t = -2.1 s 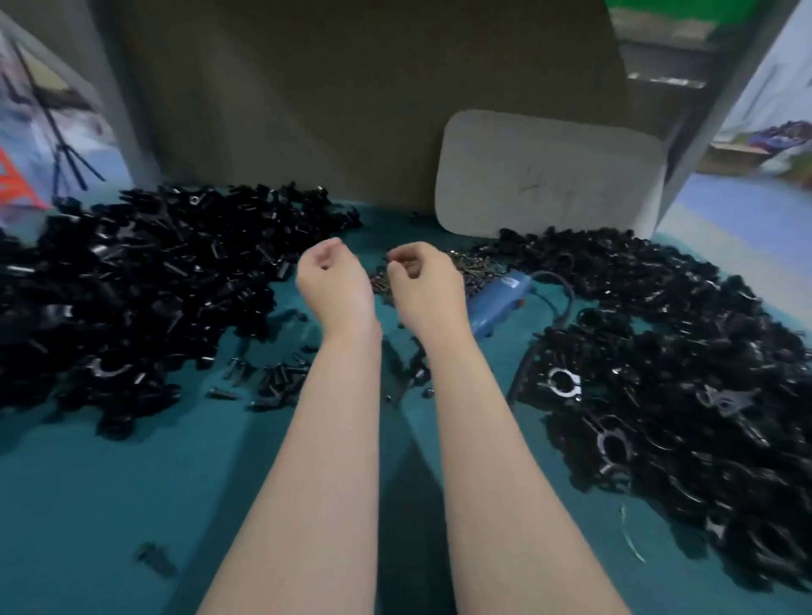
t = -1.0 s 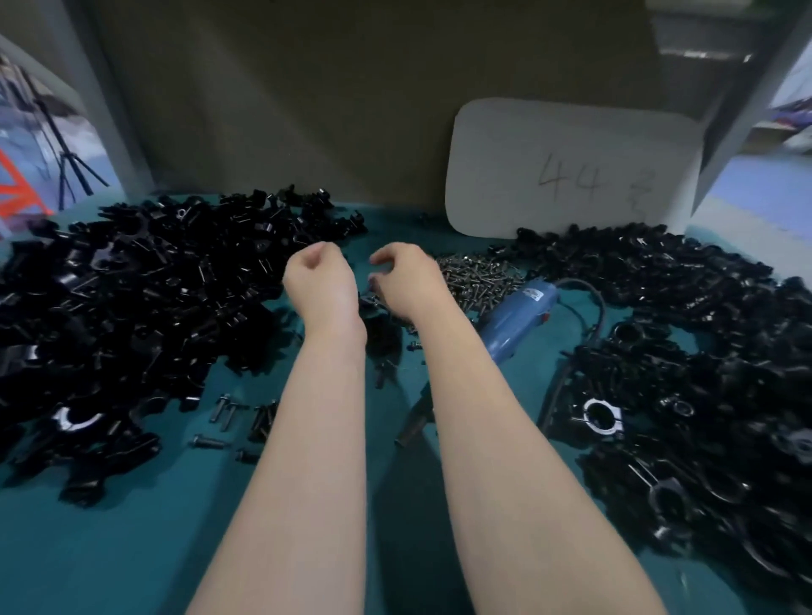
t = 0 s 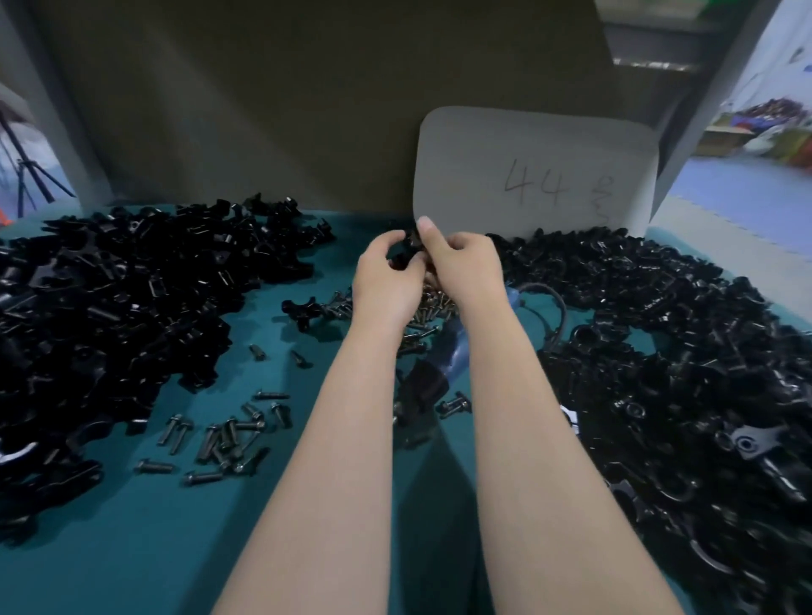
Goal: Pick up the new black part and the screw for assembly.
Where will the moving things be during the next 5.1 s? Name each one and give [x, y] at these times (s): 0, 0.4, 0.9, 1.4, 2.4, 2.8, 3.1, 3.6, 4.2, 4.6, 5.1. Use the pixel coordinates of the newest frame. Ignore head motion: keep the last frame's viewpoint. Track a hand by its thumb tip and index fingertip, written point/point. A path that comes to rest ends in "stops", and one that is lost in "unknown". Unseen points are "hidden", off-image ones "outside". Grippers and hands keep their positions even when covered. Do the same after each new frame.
black clamp body: [403, 252] [438, 252] [438, 267] [378, 298] [345, 308] [398, 303] [392, 299] [382, 327] [365, 302] [372, 305] [374, 307]
black curved clamp cap: hidden [496, 250] [504, 241] [427, 296] [403, 310] [424, 300] [429, 298] [410, 316] [403, 299] [393, 290] [395, 286]
left hand: [418, 251]/[408, 230] [437, 265]/[442, 237] [437, 248]/[444, 249] [383, 302]/[368, 292] [363, 292]/[373, 286] [392, 288]/[405, 272] [406, 303]/[417, 306] [382, 312]/[390, 325] [368, 301]/[370, 298] [362, 303]/[325, 279] [400, 296]/[376, 266]
right hand: [419, 216]/[426, 263] [480, 281]/[487, 277] [503, 230]/[511, 238] [439, 301]/[439, 295] [410, 303]/[406, 319] [411, 308]/[426, 302] [419, 304]/[436, 300] [392, 312]/[407, 307] [416, 319]/[387, 277] [396, 300]/[403, 277] [402, 313]/[404, 295]

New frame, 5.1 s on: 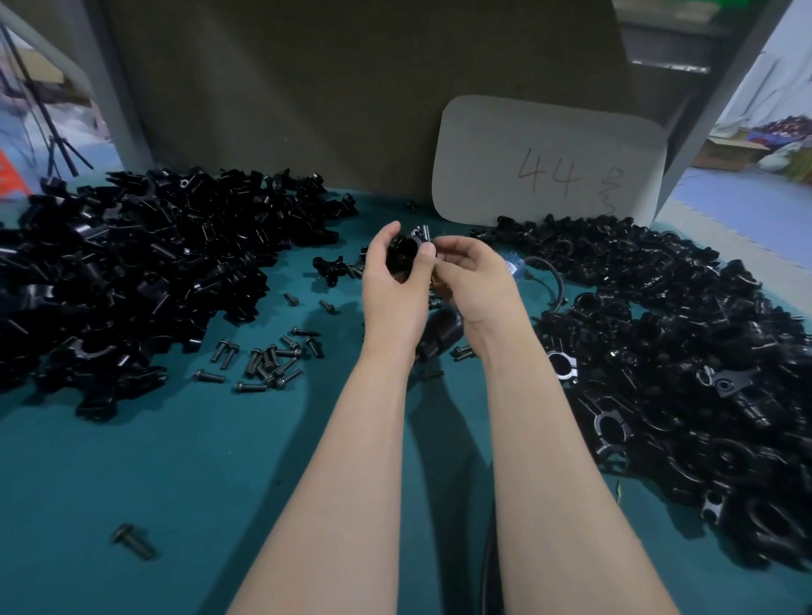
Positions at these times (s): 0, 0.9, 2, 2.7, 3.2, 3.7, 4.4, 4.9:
black clamp body: [402, 254] [423, 241] [355, 262] [364, 266] [413, 274] [424, 274] [419, 263] [421, 265]
black curved clamp cap: [421, 238] [437, 226] [343, 245] [352, 248] [422, 270] [431, 267] [425, 253] [427, 256]
small metal screw: hidden hidden hidden [416, 262] [435, 261] [436, 261] [430, 247] [431, 249]
left hand: [427, 243]/[406, 219] [444, 240]/[422, 222] [341, 247]/[359, 260] [351, 247]/[368, 259] [430, 255]/[413, 283] [447, 265]/[427, 270] [428, 259]/[415, 250] [435, 260]/[420, 259]
right hand: [426, 262]/[429, 244] [443, 241]/[433, 234] [411, 262]/[398, 260] [430, 264]/[411, 254] [439, 251]/[438, 252] [443, 253]/[440, 252] [438, 237]/[437, 240] [442, 234]/[440, 242]

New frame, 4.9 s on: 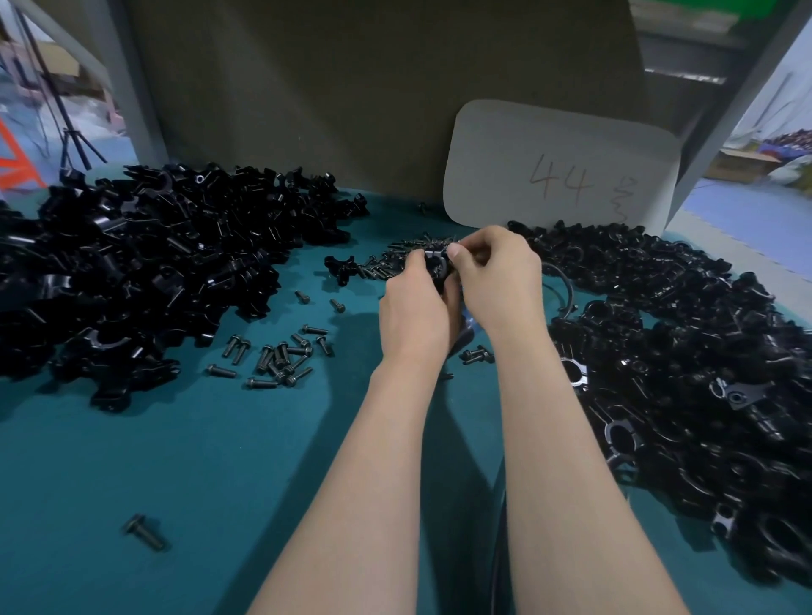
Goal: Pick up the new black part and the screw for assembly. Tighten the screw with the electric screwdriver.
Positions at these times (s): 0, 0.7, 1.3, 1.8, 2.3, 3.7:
blue electric screwdriver: [467, 325] [467, 325] [467, 325] [467, 325] [467, 325] [479, 303]
black clamp body: [434, 268] [407, 276] [413, 271] [412, 274] [397, 261] [395, 276]
black curved clamp cap: [440, 259] [417, 273] [422, 267] [416, 266] [408, 253] [403, 279]
small metal screw: [445, 252] hidden hidden [401, 248] [410, 243] hidden
small metal screw: [473, 360] [471, 357] [476, 310] [444, 260] [427, 274] hidden
left hand: [449, 263]/[433, 262] [413, 256]/[408, 262] [416, 249]/[424, 263] [420, 257]/[418, 266] [420, 253]/[423, 258] [405, 259]/[400, 272]
right hand: [456, 238]/[454, 245] [470, 361]/[480, 353] [476, 304]/[480, 303] [447, 251]/[449, 253] [431, 265]/[430, 269] [458, 292]/[516, 291]

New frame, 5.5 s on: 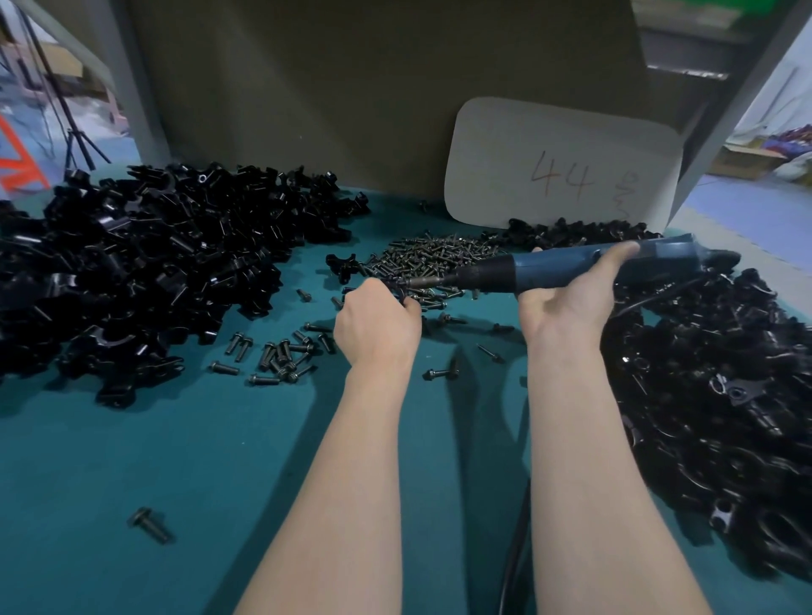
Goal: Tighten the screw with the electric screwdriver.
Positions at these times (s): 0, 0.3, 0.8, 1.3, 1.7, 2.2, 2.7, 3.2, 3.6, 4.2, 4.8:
blue electric screwdriver: [565, 266] [570, 259] [566, 253] [584, 247] [592, 222] [610, 201] [579, 240] [562, 252] [565, 252] [558, 260] [551, 261]
black clamp body: [391, 293] [395, 294] [393, 295] [394, 301] [393, 301] [398, 293] [362, 280] [368, 290] [370, 291] stops
black curved clamp cap: [400, 294] [402, 295] [400, 296] [400, 301] [399, 301] [404, 293] [369, 280] [377, 291] stops
left hand: [404, 291]/[388, 303] [409, 294]/[393, 312] [407, 295]/[388, 313] [409, 304]/[395, 321] [408, 304]/[394, 322] [416, 298]/[404, 312] [377, 274]/[366, 280] [387, 286]/[376, 296] [388, 291]/[379, 298] stops
right hand: [621, 236]/[576, 242] [620, 237]/[585, 239] [615, 236]/[587, 238] [619, 213]/[586, 212] [617, 189]/[581, 188] [611, 171]/[591, 165] [613, 200]/[599, 213] [597, 210]/[604, 238] [597, 213]/[605, 238] [598, 218]/[590, 244] [591, 221]/[588, 249]

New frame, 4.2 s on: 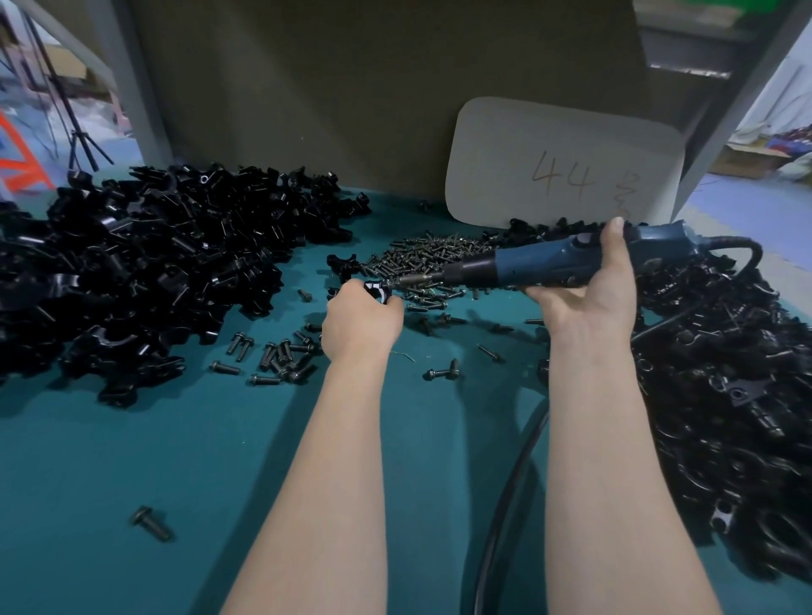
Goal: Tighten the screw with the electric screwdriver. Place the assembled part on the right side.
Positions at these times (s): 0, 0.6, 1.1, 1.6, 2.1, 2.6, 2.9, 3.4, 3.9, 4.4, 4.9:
blue electric screwdriver: [558, 260] [552, 261] [557, 265] [556, 265] [565, 260] [556, 257] [557, 254] [553, 256] [567, 262] [507, 295] [485, 311]
black clamp body: [376, 292] [376, 293] [377, 293] [376, 293] [379, 292] [379, 291] [382, 291] [379, 291] [377, 294] [364, 268] [380, 263]
black curved clamp cap: [383, 293] [383, 294] [384, 295] [383, 294] [386, 293] [387, 292] [390, 293] [386, 292] [384, 294] [373, 260] [391, 250]
left hand: [391, 294]/[380, 300] [391, 296]/[379, 299] [392, 294]/[380, 297] [391, 297]/[379, 299] [392, 292]/[384, 309] [392, 292]/[380, 308] [392, 293]/[378, 307] [389, 293]/[373, 306] [390, 294]/[375, 308] [383, 260]/[382, 272] [403, 252]/[402, 260]
right hand: [599, 218]/[591, 244] [591, 221]/[589, 249] [595, 225]/[582, 249] [593, 224]/[586, 244] [609, 217]/[593, 236] [612, 211]/[584, 234] [610, 211]/[580, 231] [597, 217]/[574, 238] [618, 222]/[592, 244] [510, 271]/[518, 279] [484, 269]/[477, 272]

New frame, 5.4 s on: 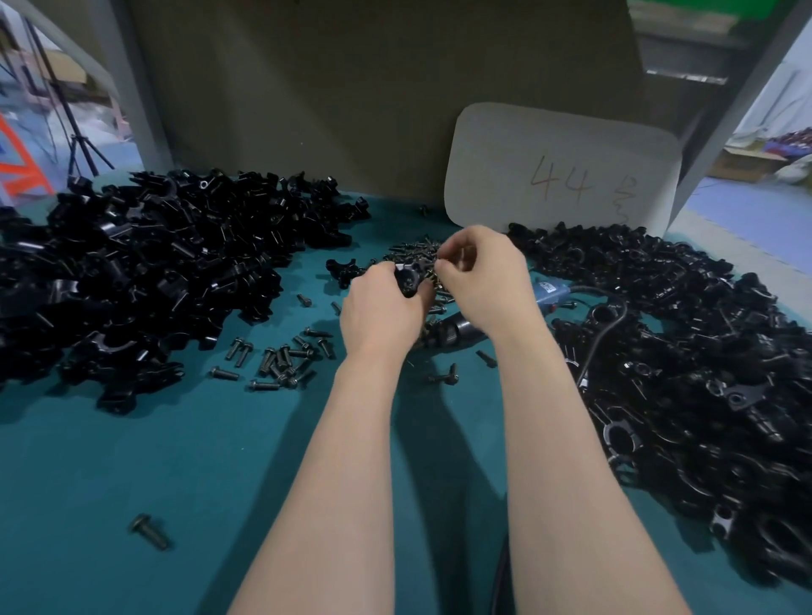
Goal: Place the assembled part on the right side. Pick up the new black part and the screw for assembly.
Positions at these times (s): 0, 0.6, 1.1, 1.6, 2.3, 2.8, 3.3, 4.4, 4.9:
black clamp body: [406, 279] [381, 274] [390, 277] [390, 277] [389, 276] [370, 218] [394, 267] [423, 272] [425, 266]
black curved clamp cap: [414, 273] [390, 270] [399, 274] [399, 274] [398, 273] [384, 216] [394, 251] [431, 269] [433, 261]
small metal screw: [438, 379] [438, 379] [438, 379] [438, 379] [438, 379] [434, 383] [431, 388] [437, 265] [438, 254]
left hand: [425, 275]/[411, 287] [386, 254]/[388, 264] [395, 257]/[397, 267] [394, 257]/[395, 269] [394, 257]/[396, 268] [373, 198]/[375, 210] [405, 254]/[403, 264] [439, 267]/[419, 279] [443, 259]/[427, 279]
right hand: [442, 256]/[439, 253] [486, 332]/[486, 329] [467, 366]/[478, 357] [474, 368]/[476, 372] [471, 378]/[477, 381] [358, 327]/[350, 340] [424, 386]/[447, 372] [443, 254]/[441, 253] [445, 241]/[449, 251]

